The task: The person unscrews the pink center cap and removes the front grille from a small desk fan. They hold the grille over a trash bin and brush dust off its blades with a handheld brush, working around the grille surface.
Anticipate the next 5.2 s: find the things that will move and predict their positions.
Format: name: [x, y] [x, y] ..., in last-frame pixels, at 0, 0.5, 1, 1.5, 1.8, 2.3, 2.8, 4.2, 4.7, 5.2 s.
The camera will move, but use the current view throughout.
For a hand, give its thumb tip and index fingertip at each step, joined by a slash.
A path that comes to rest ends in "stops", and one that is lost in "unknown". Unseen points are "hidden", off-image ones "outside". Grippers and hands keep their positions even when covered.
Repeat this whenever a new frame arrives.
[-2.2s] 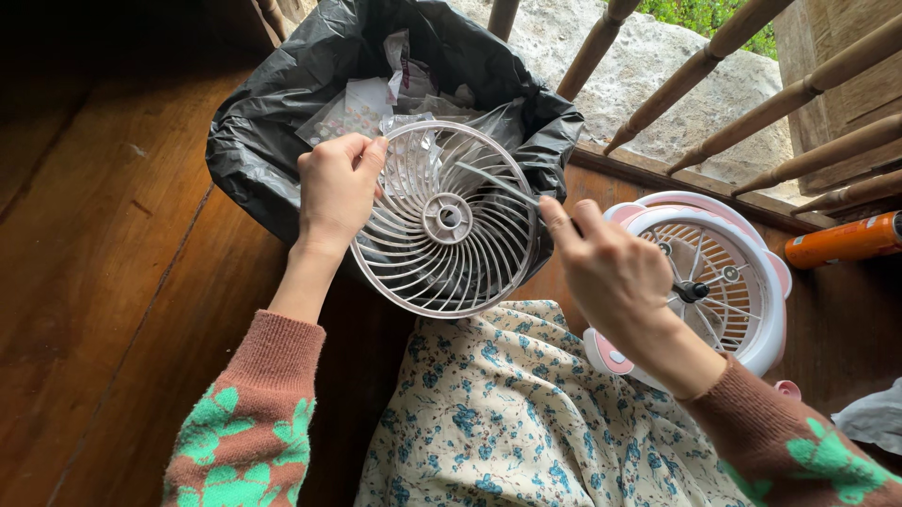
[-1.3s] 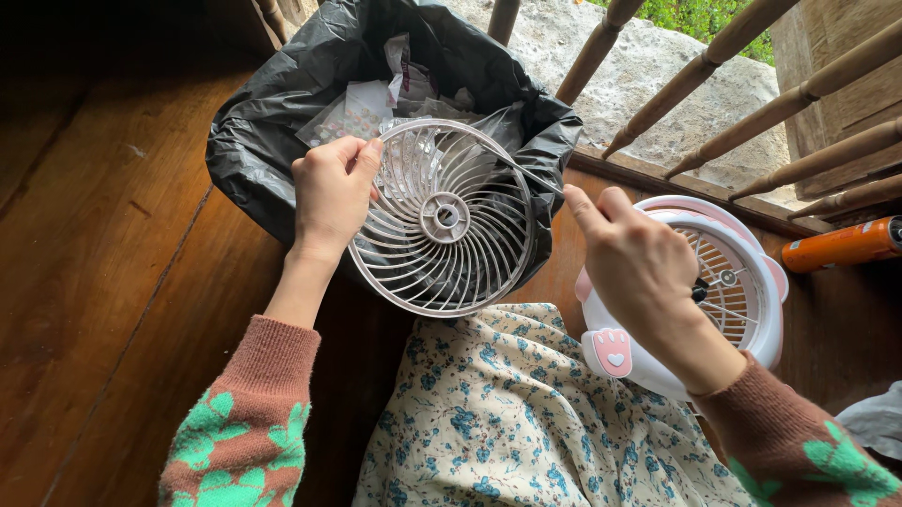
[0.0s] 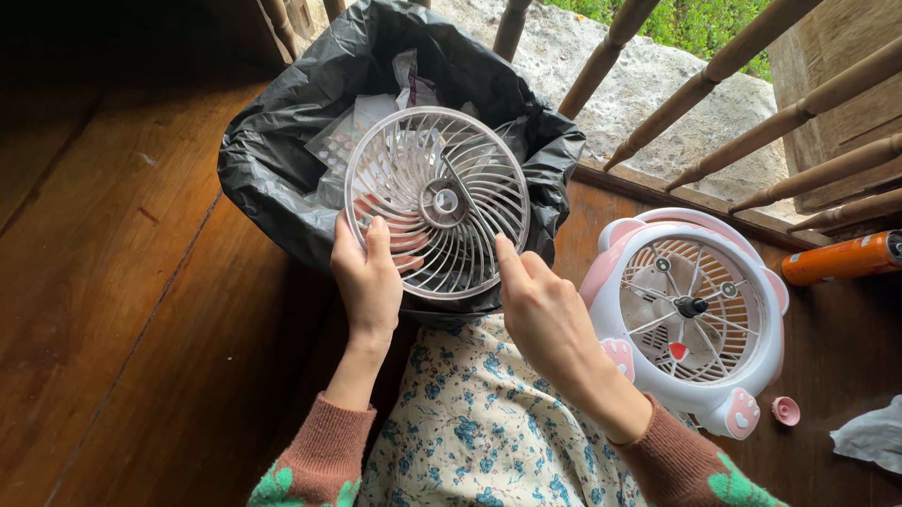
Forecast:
black handheld cleaning brush: [474, 208] [488, 209] [500, 213] [516, 220] [494, 218] [491, 223] [462, 258] [440, 286] [442, 288] [478, 265]
left hand: [377, 215]/[382, 207] [381, 218]/[382, 200] [379, 219]/[382, 201] [380, 216]/[381, 200] [377, 219]/[378, 200] [378, 219]/[377, 199] [379, 216]/[379, 197] [383, 212]/[376, 188] [384, 213]/[380, 190] [388, 217]/[386, 196]
right hand: [513, 278]/[504, 235] [523, 261]/[520, 226] [538, 269]/[533, 233] [548, 273]/[543, 239] [525, 271]/[522, 235] [524, 286]/[518, 249] [527, 329]/[501, 277] [513, 377]/[484, 311] [517, 373]/[489, 310] [524, 348]/[511, 290]

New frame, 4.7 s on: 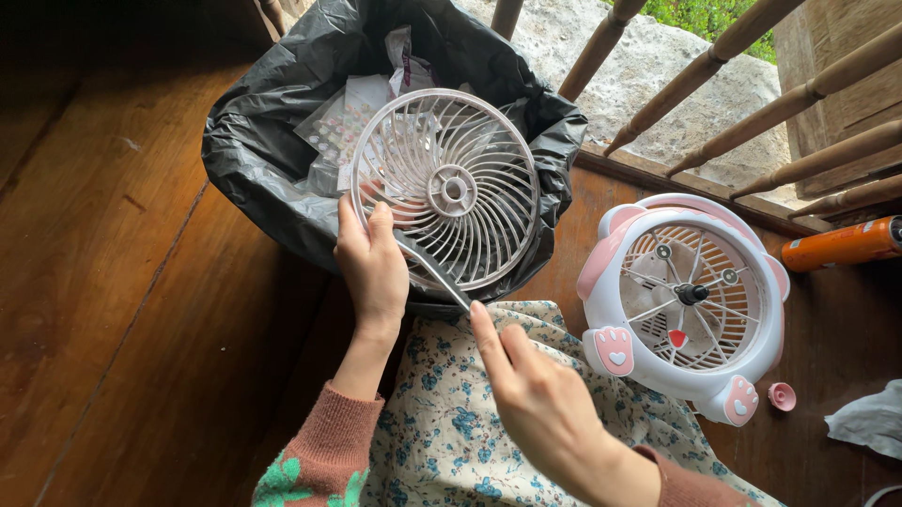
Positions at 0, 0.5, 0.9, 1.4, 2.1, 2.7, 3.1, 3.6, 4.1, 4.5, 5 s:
round white fan grille: [451, 190] [451, 189] [443, 184] [447, 190] [448, 190] [448, 189] [447, 191] [446, 191] [446, 193] [437, 164] [427, 132]
black handheld cleaning brush: [438, 277] [475, 254] [454, 245] [447, 228] [452, 272] [477, 260] [468, 280] [502, 249] [516, 247] [504, 254] [489, 229]
left hand: [378, 200]/[373, 176] [382, 204]/[379, 183] [372, 198]/[368, 183] [381, 208]/[376, 191] [378, 205]/[372, 184] [380, 204]/[377, 182] [378, 204]/[380, 189] [377, 204]/[377, 189] [375, 202]/[379, 183] [353, 164]/[363, 149] [346, 132]/[354, 117]
right hand: [515, 362]/[487, 300] [522, 338]/[509, 279] [523, 330]/[498, 271] [523, 293]/[490, 246] [534, 345]/[497, 288] [560, 324]/[522, 273] [555, 343]/[516, 292] [577, 302]/[537, 267] [588, 282]/[558, 254] [585, 277]/[548, 256] [579, 259]/[535, 229]

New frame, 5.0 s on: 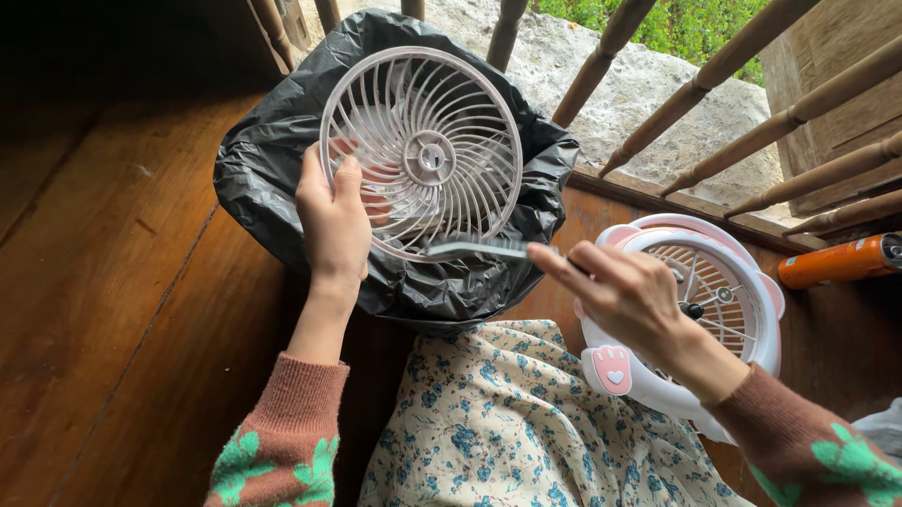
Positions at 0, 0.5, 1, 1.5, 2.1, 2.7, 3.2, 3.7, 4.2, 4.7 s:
round white fan grille: [427, 156] [433, 170] [423, 146] [423, 146] [426, 156] [439, 156] [429, 150] [446, 168] [446, 167] [429, 164]
black handheld cleaning brush: [488, 248] [491, 245] [494, 206] [493, 194] [496, 204] [475, 190] [451, 213] [433, 189] [428, 187] [556, 144]
left hand: [350, 158]/[358, 143] [358, 170]/[363, 155] [347, 151]/[353, 140] [347, 144]/[353, 133] [354, 154]/[361, 145] [373, 163]/[366, 149] [365, 162]/[358, 152] [386, 174]/[372, 159] [379, 173]/[376, 163] [356, 160]/[364, 150]
right hand: [576, 277]/[532, 248] [568, 278]/[535, 245] [575, 233]/[534, 210] [573, 223]/[535, 195] [580, 229]/[535, 203] [544, 249]/[515, 206] [521, 316]/[496, 248] [485, 291]/[473, 224] [478, 286]/[468, 215] [573, 210]/[573, 186]

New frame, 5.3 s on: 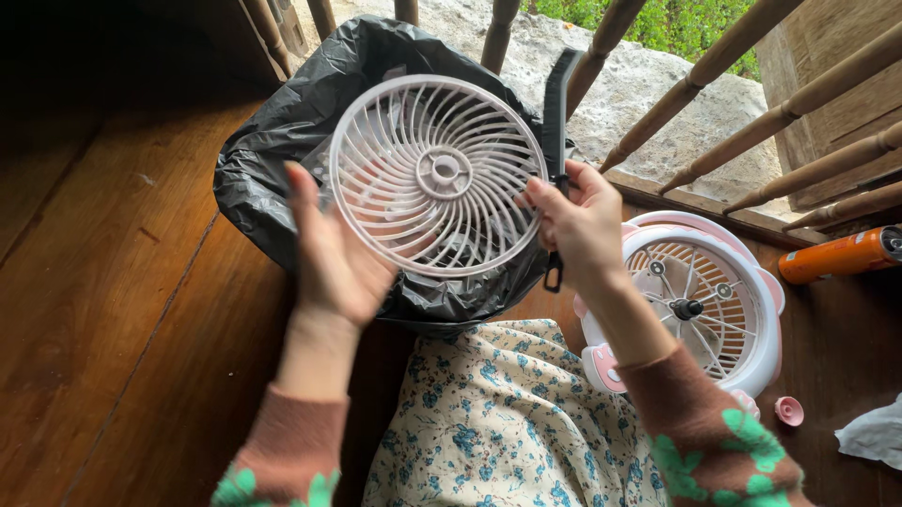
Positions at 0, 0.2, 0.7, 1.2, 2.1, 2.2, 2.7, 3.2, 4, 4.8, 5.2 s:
round white fan grille: [443, 173] [430, 189] [443, 204] [443, 204] [442, 199] [440, 199] [432, 200] [440, 206] [445, 212] stops
black handheld cleaning brush: [555, 134] [534, 142] [483, 166] [476, 188] [499, 166] [485, 183] [494, 169] [467, 187] [483, 180] [482, 194] [496, 166]
left hand: [287, 162]/[388, 152] [400, 217]/[396, 183] [408, 236]/[390, 192] [407, 234]/[396, 199] [405, 233]/[398, 197] [404, 233]/[394, 194] [400, 235]/[392, 200] [401, 240]/[396, 208] [407, 244]/[406, 212] [404, 246]/[398, 201] [403, 245]/[397, 196]
right hand: [537, 179]/[537, 167] [527, 197]/[532, 182] [525, 217]/[527, 204] [550, 236]/[524, 199] [566, 223]/[545, 183] [557, 240]/[531, 198] [554, 221]/[534, 179] [540, 234]/[513, 195] [558, 221]/[532, 183] [553, 227]/[534, 198] [556, 210]/[545, 190]

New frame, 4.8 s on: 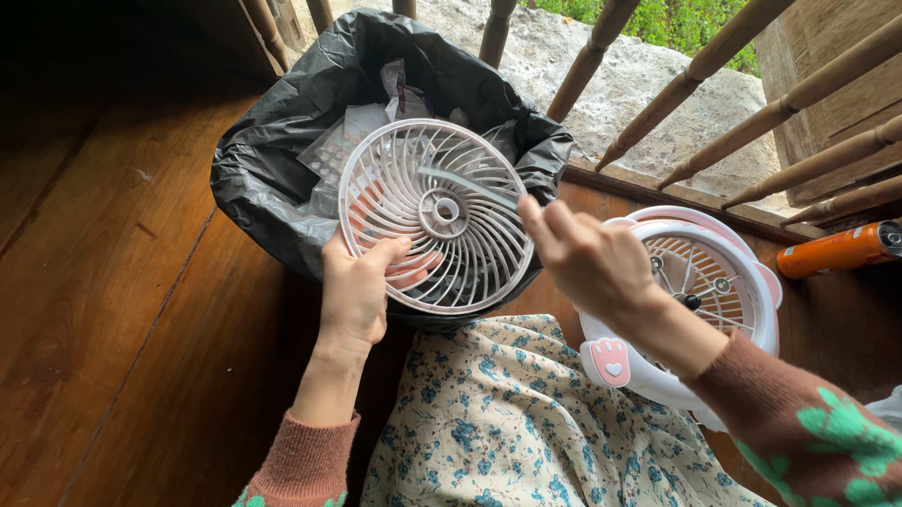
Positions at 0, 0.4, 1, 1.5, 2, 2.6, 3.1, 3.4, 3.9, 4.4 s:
round white fan grille: [441, 214] [444, 210] [451, 215] [451, 220] [461, 233] [422, 225] [418, 223] [392, 198] [382, 166] [387, 153]
black handheld cleaning brush: [479, 189] [494, 161] [504, 144] [511, 143] [487, 154] [510, 166] [491, 169] [493, 157] [513, 184] [500, 214]
left hand: [401, 241]/[395, 196] [400, 240]/[394, 190] [403, 237]/[413, 202] [401, 240]/[406, 195] [407, 245]/[415, 204] [363, 231]/[371, 182] [363, 237]/[361, 183] [337, 222]/[329, 164] [336, 188]/[326, 116] [344, 175]/[337, 96]
right hand: [551, 222]/[531, 192] [553, 204]/[542, 185] [565, 178]/[546, 153] [563, 173]/[552, 156] [552, 165]/[531, 155] [557, 189]/[553, 174] [553, 199]/[534, 178] [547, 192]/[533, 175] [564, 211]/[560, 198] [555, 228]/[568, 235]

